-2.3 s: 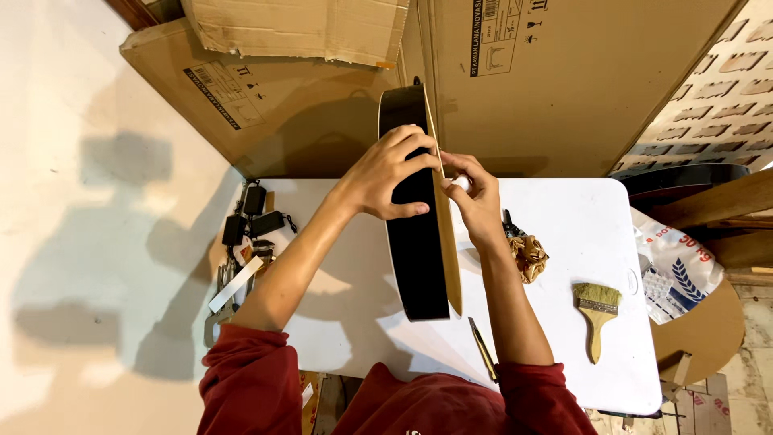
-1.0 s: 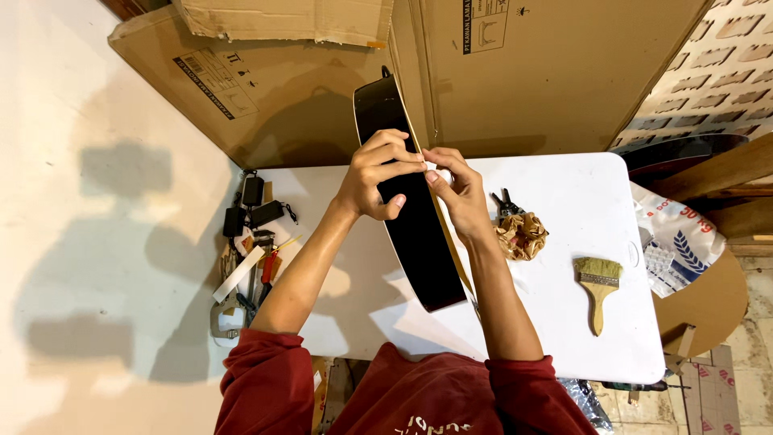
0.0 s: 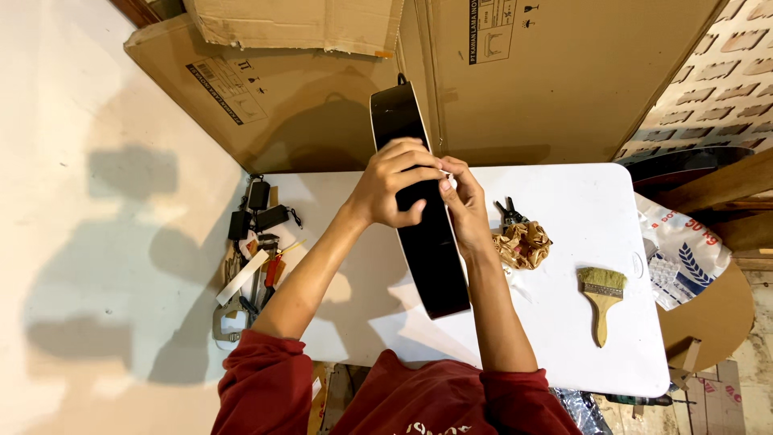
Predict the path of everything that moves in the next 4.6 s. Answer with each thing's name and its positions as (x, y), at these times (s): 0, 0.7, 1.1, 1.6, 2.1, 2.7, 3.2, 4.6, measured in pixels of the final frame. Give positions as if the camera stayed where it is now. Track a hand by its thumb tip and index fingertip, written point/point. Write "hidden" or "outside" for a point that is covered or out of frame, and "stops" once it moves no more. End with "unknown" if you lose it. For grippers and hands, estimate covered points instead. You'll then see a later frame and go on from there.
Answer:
round black sign box with tan face: (420, 202) (417, 199) (413, 197) (416, 202) (415, 196) (418, 187) (417, 186) (410, 189)
small white glue bottle: (449, 181) (462, 199) (456, 211) (454, 120) (466, 159) (470, 155) (473, 155) (462, 164)
left hand: (430, 204)/(444, 179) (442, 209)/(440, 183) (445, 202)/(435, 180) (448, 208)/(440, 184) (429, 180)/(427, 167) (414, 195)/(446, 161) (416, 201)/(447, 173) (408, 220)/(433, 191)
right hand: (443, 179)/(436, 165) (447, 212)/(458, 200) (437, 228)/(455, 214) (425, 136)/(442, 126) (444, 168)/(456, 158) (443, 164)/(465, 153) (445, 163)/(467, 154) (431, 175)/(455, 165)

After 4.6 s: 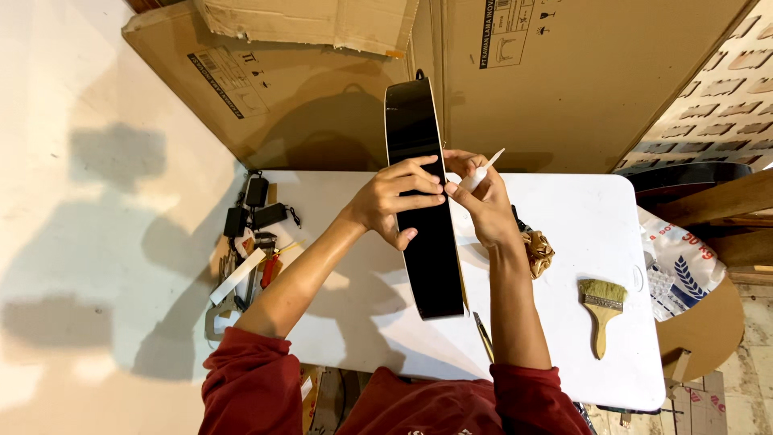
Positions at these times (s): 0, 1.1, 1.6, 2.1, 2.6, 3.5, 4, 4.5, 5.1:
round black sign box with tan face: (423, 201) (427, 199) (425, 194) (409, 191) (409, 185) (429, 178) stops
small white glue bottle: (477, 176) (466, 119) (474, 114) (467, 144) (464, 148) (487, 151) (489, 149) (486, 160) (483, 164)
left hand: (420, 233)/(447, 204) (433, 212)/(454, 172) (449, 182)/(449, 147) (422, 186)/(431, 154) (418, 205)/(429, 173) (445, 176)/(453, 146) (437, 182)/(450, 154) (431, 191)/(455, 163) (430, 195)/(452, 171)
right hand: (444, 186)/(469, 177) (443, 126)/(456, 120) (448, 109)/(461, 117) (433, 158)/(457, 144) (433, 156)/(455, 146) (456, 158)/(477, 149) (456, 157)/(479, 147) (451, 167)/(475, 161) (450, 170)/(473, 164)

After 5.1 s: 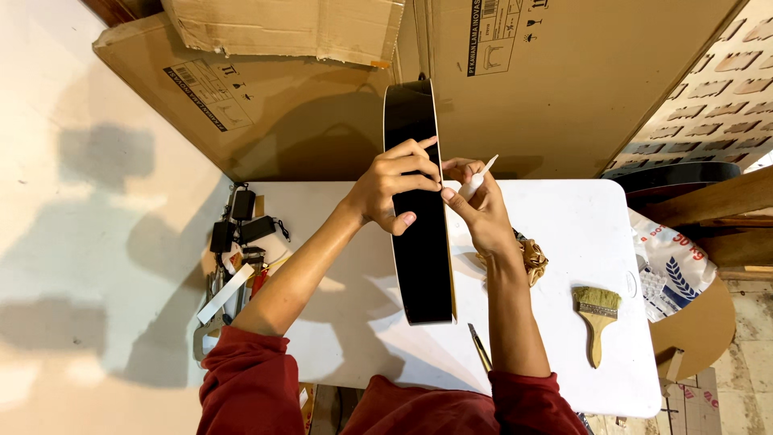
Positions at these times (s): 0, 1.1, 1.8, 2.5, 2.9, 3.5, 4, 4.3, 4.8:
round black sign box with tan face: (419, 204) (422, 212) (427, 226) (428, 268) (428, 260) (405, 241) (410, 233) (417, 230) (423, 231)
small white glue bottle: (473, 184) (482, 156) (465, 154) (475, 246) (477, 206) (457, 188) (459, 192) (473, 190) (486, 189)
left hand: (419, 220)/(442, 193) (424, 227)/(455, 199) (436, 276)/(469, 238) (445, 375)/(476, 329) (453, 288)/(448, 226) (428, 273)/(425, 213) (414, 271)/(437, 226) (408, 269)/(440, 224) (426, 269)/(453, 216)
right hand: (440, 190)/(463, 183) (459, 156)/(469, 159) (441, 159)/(455, 153) (455, 251)/(470, 243) (446, 210)/(464, 210) (428, 203)/(447, 192) (423, 198)/(444, 193) (439, 195)/(460, 193) (451, 200)/(473, 196)

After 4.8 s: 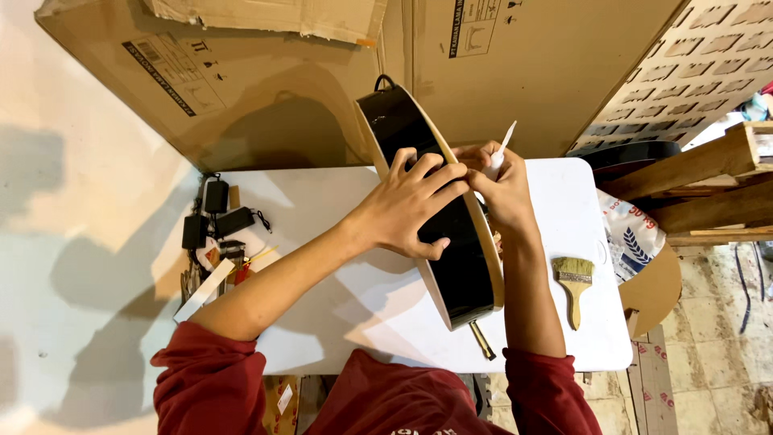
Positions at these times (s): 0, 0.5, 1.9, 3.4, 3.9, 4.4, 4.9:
round black sign box with tan face: (435, 205) (426, 209) (421, 215) (420, 215) (420, 218) (418, 213) (418, 209)
small white glue bottle: (496, 161) (488, 176) (481, 189) (477, 196) (476, 199) (457, 128) (469, 148)
left hand: (441, 243)/(466, 188) (432, 237)/(451, 196) (406, 247)/(444, 208) (421, 237)/(454, 190) (418, 236)/(453, 195) (412, 229)/(456, 189) (414, 214)/(450, 165)
right hand: (461, 174)/(484, 168) (447, 185)/(473, 179) (443, 193)/(468, 192) (444, 200)/(468, 199) (449, 200)/(468, 198) (429, 137)/(447, 129) (452, 164)/(459, 145)

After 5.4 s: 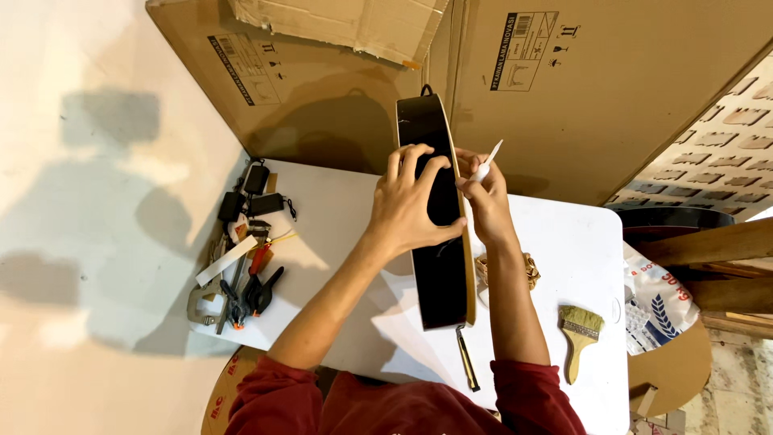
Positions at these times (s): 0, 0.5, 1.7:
round black sign box with tan face: (435, 213) (422, 214) (415, 215)
small white glue bottle: (482, 172) (464, 175) (467, 191)
left hand: (462, 224)/(448, 170) (437, 205)/(421, 151) (437, 210)/(382, 163)
right hand: (456, 179)/(473, 171) (433, 187)/(453, 174) (438, 197)/(459, 189)

